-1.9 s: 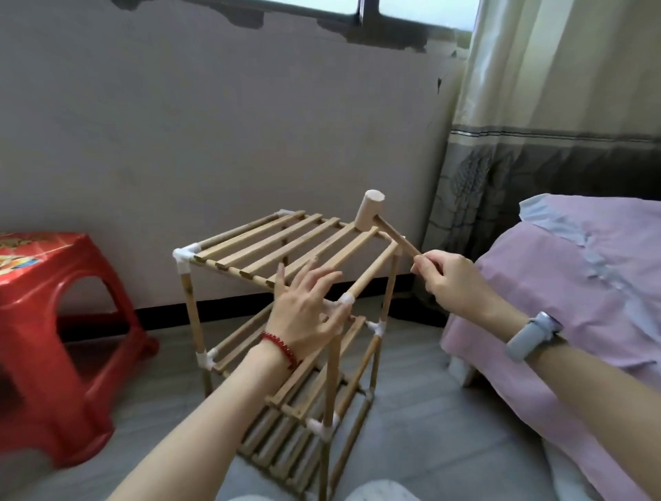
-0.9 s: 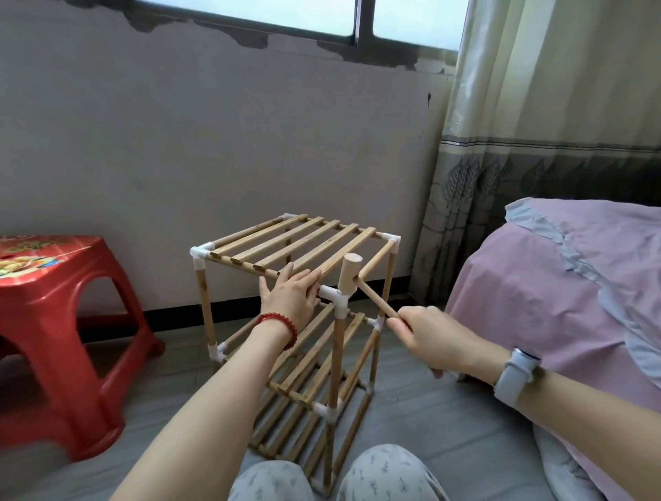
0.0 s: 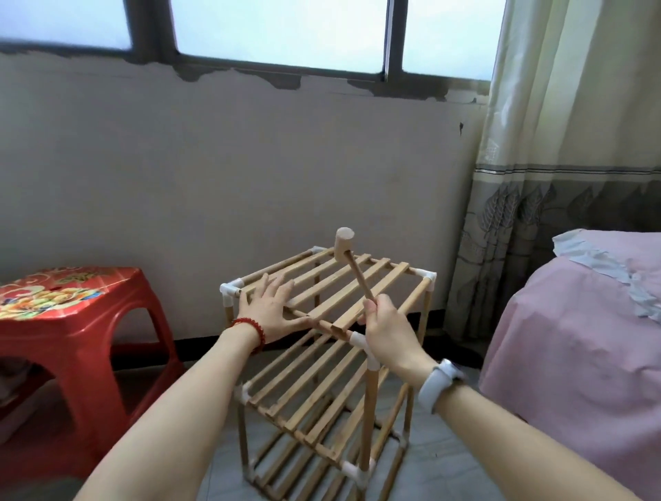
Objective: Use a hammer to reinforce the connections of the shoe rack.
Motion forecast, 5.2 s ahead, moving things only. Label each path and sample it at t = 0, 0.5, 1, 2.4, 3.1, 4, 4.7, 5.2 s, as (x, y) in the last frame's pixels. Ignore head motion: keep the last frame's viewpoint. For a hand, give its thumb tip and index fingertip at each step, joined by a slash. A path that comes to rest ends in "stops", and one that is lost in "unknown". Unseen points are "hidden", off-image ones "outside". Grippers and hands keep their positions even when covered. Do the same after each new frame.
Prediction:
small wooden mallet: (356, 271) (374, 270) (391, 278) (436, 319) (350, 276) (383, 278) (402, 278) (455, 227)
wooden slatted shoe rack: (325, 367) (331, 371) (374, 383) (339, 376) (339, 361) (348, 370) (310, 355) (316, 356)
left hand: (311, 314)/(294, 281) (335, 333)/(314, 319) (348, 340)/(338, 328) (357, 338)/(367, 305) (290, 309)/(292, 298) (326, 318)/(323, 317) (364, 318)/(349, 296) (370, 311)/(360, 289)
right hand: (364, 299)/(362, 312) (391, 298)/(396, 301) (393, 309)/(386, 317) (445, 339)/(452, 355) (358, 304)/(359, 307) (382, 311)/(381, 308) (415, 289)/(414, 308) (469, 255)/(468, 272)

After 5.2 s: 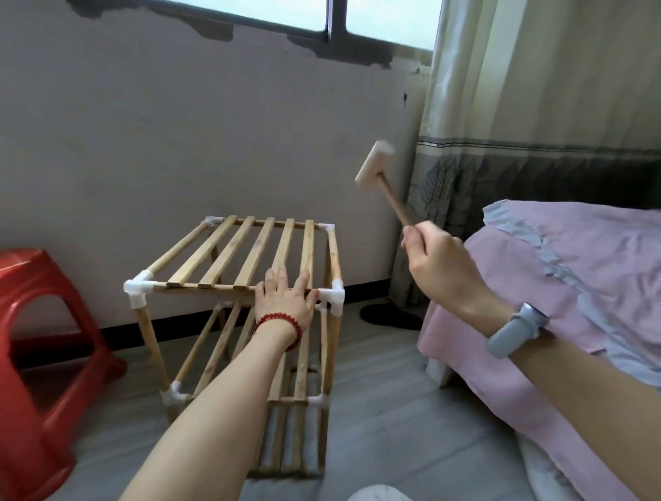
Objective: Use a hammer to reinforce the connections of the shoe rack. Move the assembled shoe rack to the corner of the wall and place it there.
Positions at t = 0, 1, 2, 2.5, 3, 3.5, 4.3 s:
small wooden mallet: (390, 194) (358, 265) outside outside outside outside outside
wooden slatted shoe rack: (258, 336) (261, 341) (286, 312) (286, 312) (286, 312) (286, 312) (299, 337)
left hand: (313, 287)/(304, 264) (299, 290)/(294, 268) outside outside outside (95, 373)/(98, 358) (225, 392)/(238, 367)
right hand: (406, 225)/(406, 242) (367, 286)/(369, 308) (36, 327)/(21, 308) outside outside (148, 378)/(136, 382) (276, 384)/(261, 376)

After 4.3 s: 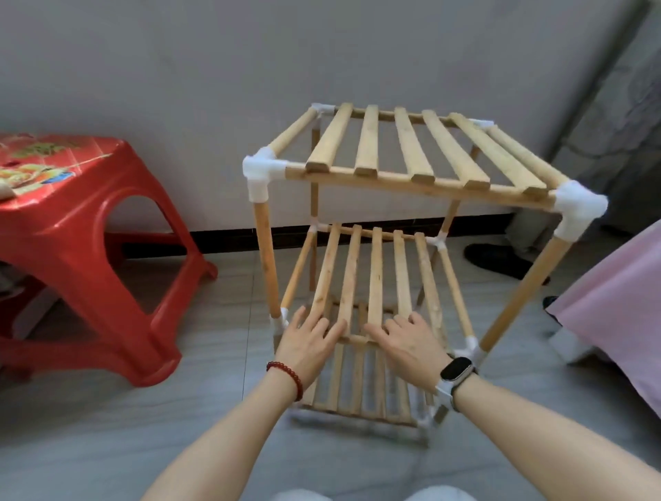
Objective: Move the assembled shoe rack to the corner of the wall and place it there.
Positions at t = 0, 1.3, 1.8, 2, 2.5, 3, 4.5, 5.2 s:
wooden slatted shoe rack: (387, 269) (364, 329) (362, 312) (363, 299) (373, 283) (363, 253) (359, 315) (307, 432)
left hand: (326, 345)/(342, 319) (336, 297)/(342, 279) (360, 452)/(346, 445) (359, 398)/(344, 401) (347, 126)/(341, 129) (325, 139)/(285, 81) (243, 163)/(224, 108) unknown
right hand: (390, 351)/(371, 336) (392, 300)/(379, 281) (429, 453)/(432, 446) (430, 399)/(432, 397) (449, 139)/(441, 133) (472, 149)/(500, 113) (517, 133)/(515, 105) outside

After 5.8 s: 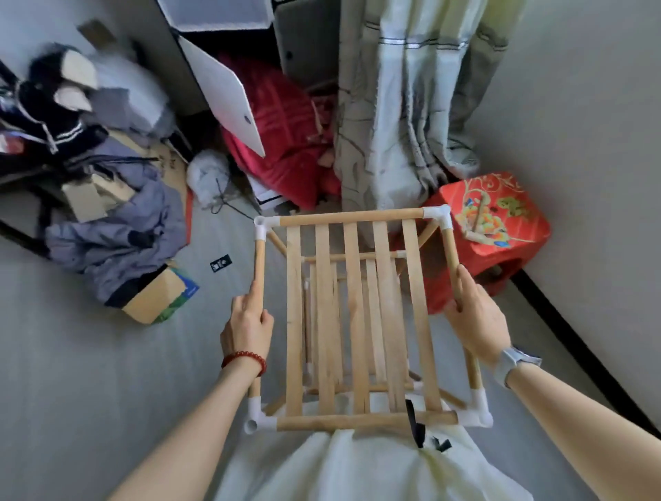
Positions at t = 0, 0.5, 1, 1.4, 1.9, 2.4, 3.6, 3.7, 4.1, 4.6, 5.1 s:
wooden slatted shoe rack: (356, 322) (217, 319) (81, 453) outside outside hidden hidden hidden hidden hidden hidden
left hand: (261, 310)/(255, 274) (120, 397)/(75, 371) outside outside outside unknown
right hand: (455, 303)/(456, 267) (269, 238)/(247, 216) (85, 332)/(41, 326) outside outside unknown

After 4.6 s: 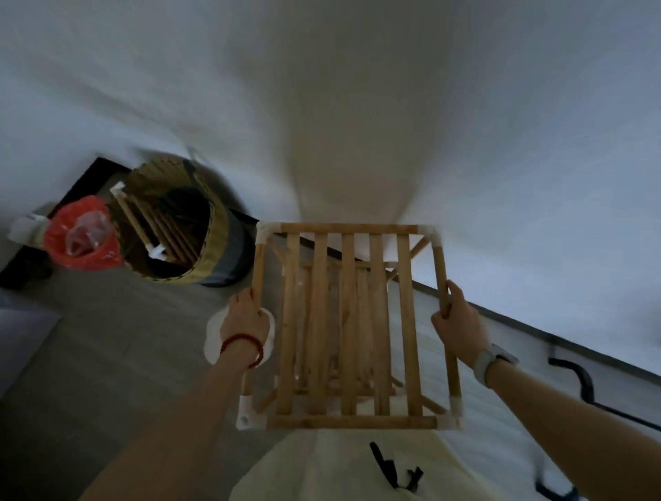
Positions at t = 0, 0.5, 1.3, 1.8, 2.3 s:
wooden slatted shoe rack: (346, 329) (340, 290) (360, 278) stops
left hand: (258, 311)/(255, 298) (270, 265)/(274, 258) (309, 248)/(310, 238) (306, 261)/(311, 229) (320, 265)/(312, 233)
right hand: (437, 314)/(442, 287) (417, 305)/(429, 285) (429, 300)/(446, 281) (432, 306)/(449, 284) (426, 301)/(447, 281)

